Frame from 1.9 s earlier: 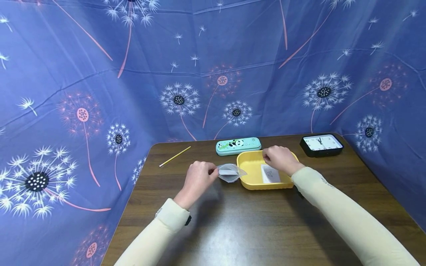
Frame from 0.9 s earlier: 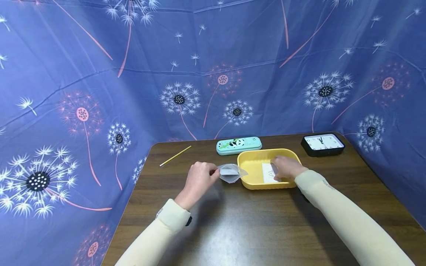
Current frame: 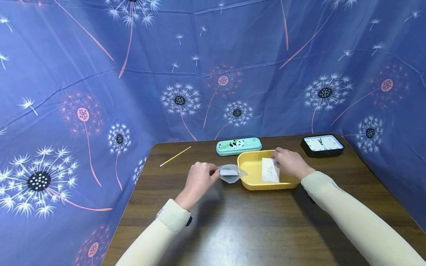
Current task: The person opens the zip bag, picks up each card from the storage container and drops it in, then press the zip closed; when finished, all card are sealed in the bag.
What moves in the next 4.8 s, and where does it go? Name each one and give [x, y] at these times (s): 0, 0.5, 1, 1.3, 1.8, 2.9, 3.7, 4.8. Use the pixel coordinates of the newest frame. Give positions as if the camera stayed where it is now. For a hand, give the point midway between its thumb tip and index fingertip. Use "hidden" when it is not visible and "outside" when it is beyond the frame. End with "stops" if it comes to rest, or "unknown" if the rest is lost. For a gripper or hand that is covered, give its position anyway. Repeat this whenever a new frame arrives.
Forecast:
white paper card: [270, 170] [266, 165] [252, 156] [242, 157] [231, 171] [228, 170] stops
right hand: [279, 163] [275, 162] [265, 155] [259, 159] [249, 172] [239, 172] [241, 170] [244, 172]

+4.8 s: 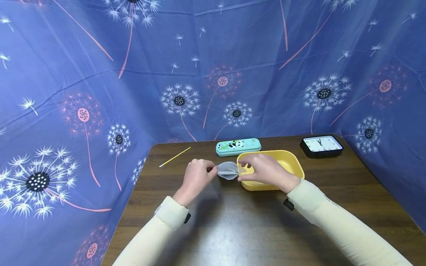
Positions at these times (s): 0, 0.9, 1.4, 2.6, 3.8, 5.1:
clear plastic zip bag: [228, 171] [217, 179] [217, 180] [216, 179] [211, 180] [217, 177]
white paper card: [228, 174] [221, 185] [223, 188] [221, 184] [217, 183] [221, 181]
left hand: [218, 172] [207, 169] [209, 170] [211, 171] [210, 170] [207, 169]
right hand: [243, 172] [234, 169] [234, 170] [221, 170] [217, 170] [239, 168]

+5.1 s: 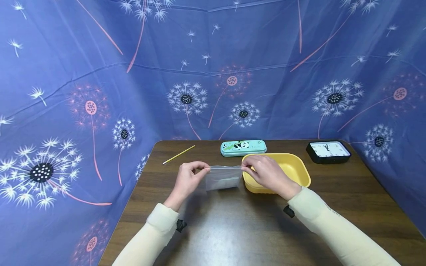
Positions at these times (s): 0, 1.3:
clear plastic zip bag: [224, 178] [209, 186]
white paper card: [228, 183] [215, 194]
left hand: [213, 170] [196, 167]
right hand: [246, 170] [227, 164]

